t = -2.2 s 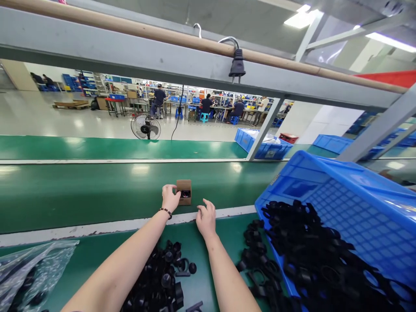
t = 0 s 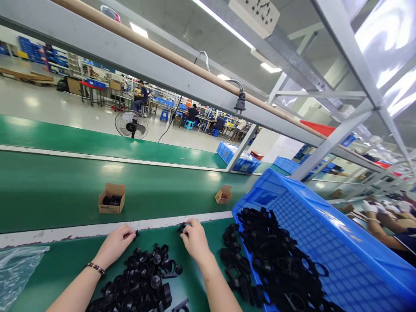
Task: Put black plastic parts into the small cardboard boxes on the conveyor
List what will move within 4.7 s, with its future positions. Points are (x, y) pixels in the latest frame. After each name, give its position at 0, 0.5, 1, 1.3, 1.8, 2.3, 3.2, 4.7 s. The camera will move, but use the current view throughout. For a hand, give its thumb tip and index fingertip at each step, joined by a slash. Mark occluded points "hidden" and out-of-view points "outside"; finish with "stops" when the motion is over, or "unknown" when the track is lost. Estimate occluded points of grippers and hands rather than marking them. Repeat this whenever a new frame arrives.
small black plastic cap: (136, 233) (134, 228) (135, 227) (138, 226) (137, 230) (136, 231) (148, 217) (132, 197)
black plastic ring clamp: (182, 228) (172, 224) (171, 221) (171, 221) (172, 221) (186, 195) (168, 196) hidden
left hand: (136, 234)/(133, 240) (131, 230)/(134, 234) (133, 229)/(133, 232) (135, 227)/(135, 231) (135, 231)/(134, 235) (134, 229)/(134, 234) (145, 215)/(147, 218) (128, 206)/(135, 198)
right hand: (186, 234)/(185, 236) (174, 229)/(172, 227) (172, 227)/(172, 228) (172, 227)/(170, 227) (176, 226)/(171, 226) (190, 202)/(187, 201) (174, 203)/(169, 199) (175, 215)/(170, 214)

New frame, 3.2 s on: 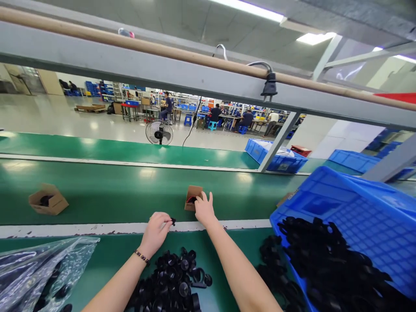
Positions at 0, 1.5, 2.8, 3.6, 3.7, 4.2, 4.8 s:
small black plastic cap: (173, 221) (159, 200) hidden hidden hidden hidden hidden
small black plastic cap: hidden hidden (171, 245) (170, 242) (169, 242) (167, 241) (184, 207)
black plastic ring clamp: hidden hidden hidden (238, 235) (224, 211) (207, 203) hidden
left hand: (170, 219)/(173, 222) (156, 208)/(162, 201) (169, 248)/(173, 244) (168, 242)/(170, 243) (168, 242)/(170, 243) (166, 240)/(168, 241) (182, 207)/(184, 207)
right hand: (199, 207)/(194, 203) (201, 221)/(196, 219) (177, 243)/(171, 242) (243, 239)/(241, 243) (232, 220)/(229, 222) (213, 211)/(208, 207) (196, 217)/(193, 208)

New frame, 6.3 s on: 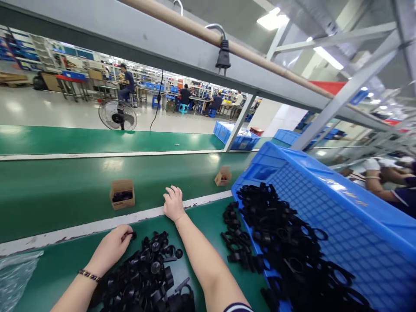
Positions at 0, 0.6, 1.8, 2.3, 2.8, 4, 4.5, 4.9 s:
small black plastic cap: hidden hidden hidden hidden hidden hidden (99, 287) (107, 231)
black plastic ring clamp: hidden (232, 210) (192, 181) (182, 182) hidden hidden hidden hidden
left hand: (132, 234)/(133, 237) (130, 234)/(131, 233) (130, 230)/(132, 234) (129, 231)/(131, 234) (128, 229)/(131, 232) (100, 247)/(101, 253) (95, 295)/(101, 290) (108, 229)/(110, 228)
right hand: (166, 202)/(163, 196) (232, 213)/(235, 217) (197, 183)/(195, 184) (189, 188)/(184, 182) (178, 199)/(175, 182) (174, 200)/(171, 195) stops

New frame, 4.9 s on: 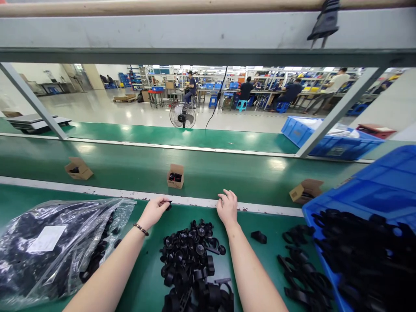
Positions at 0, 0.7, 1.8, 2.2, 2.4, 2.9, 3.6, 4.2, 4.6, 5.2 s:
small black plastic cap: (169, 205) (175, 201) (170, 198) (168, 198) (170, 199) (174, 200) (205, 191) hidden hidden hidden
black plastic ring clamp: (259, 237) (259, 237) (236, 229) (234, 222) (242, 204) (232, 187) hidden hidden hidden hidden
left hand: (169, 204)/(171, 204) (175, 199)/(176, 201) (169, 197)/(169, 196) (166, 197)/(167, 196) (169, 198)/(169, 197) (173, 199)/(173, 199) (202, 190)/(204, 193) (199, 185)/(195, 175) (189, 183)/(187, 177) (177, 180)/(172, 173)
right hand: (222, 199)/(218, 195) (242, 209)/(242, 203) (241, 233)/(240, 236) (240, 226)/(235, 229) (244, 207)/(241, 208) (239, 195)/(234, 193) (234, 201)/(230, 194) (232, 199)/(227, 194) stops

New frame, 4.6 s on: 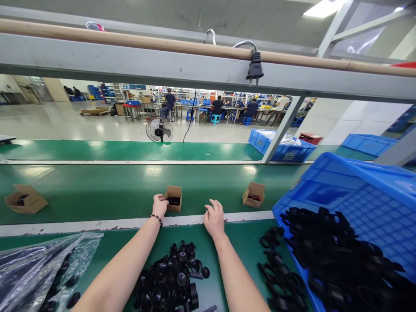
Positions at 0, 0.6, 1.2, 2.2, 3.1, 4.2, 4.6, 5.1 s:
small black plastic cap: hidden hidden hidden (137, 259) (179, 193) hidden hidden hidden
small black plastic cap: hidden hidden hidden hidden hidden (145, 273) (136, 236) (142, 231)
black plastic ring clamp: hidden hidden hidden hidden (263, 237) (263, 237) (237, 229) (208, 219)
left hand: (167, 201)/(164, 195) (153, 199)/(148, 192) (142, 264)/(142, 267) (137, 255)/(136, 262) (176, 194)/(175, 196) (145, 272)/(145, 276) (136, 235)/(137, 235) (143, 228)/(143, 227)
right hand: (210, 212)/(205, 207) (208, 212)/(203, 208) (207, 212)/(202, 208) (240, 225)/(238, 226) (199, 216)/(195, 210) (200, 215)/(198, 214) (257, 227)/(259, 228) (220, 224)/(217, 224)

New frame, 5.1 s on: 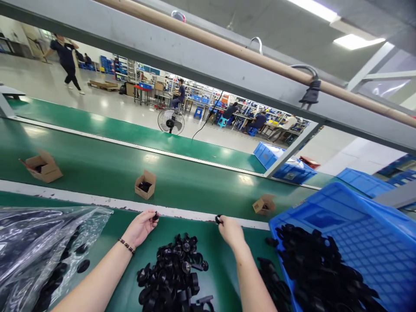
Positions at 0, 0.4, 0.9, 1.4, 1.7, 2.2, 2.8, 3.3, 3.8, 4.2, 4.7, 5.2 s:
small black plastic cap: (155, 217) (161, 225) (159, 227) (161, 225) (161, 224) (160, 224) (170, 221) hidden hidden hidden hidden hidden
small black plastic cap: hidden hidden hidden hidden hidden hidden hidden hidden hidden hidden (143, 271) (152, 226)
black plastic ring clamp: (218, 219) (201, 215) (202, 216) (206, 214) (238, 197) (224, 199) hidden hidden hidden hidden hidden hidden
left hand: (156, 214)/(156, 213) (162, 223)/(163, 226) (158, 223)/(158, 224) (161, 226)/(162, 227) (161, 223)/(161, 224) (160, 224)/(161, 225) (170, 219)/(171, 217) (203, 191)/(206, 188) (165, 213)/(169, 209) (145, 239)/(148, 241) (141, 274)/(143, 273) (154, 226)/(150, 229)
right hand: (225, 225)/(221, 224) (203, 221)/(202, 222) (203, 220)/(202, 222) (208, 219)/(204, 219) (239, 202)/(235, 201) (228, 207)/(224, 202) (220, 217)/(220, 207) (219, 215)/(214, 209) (201, 211)/(198, 198) (179, 197)/(176, 191) (206, 223)/(201, 216) (273, 243)/(267, 240)

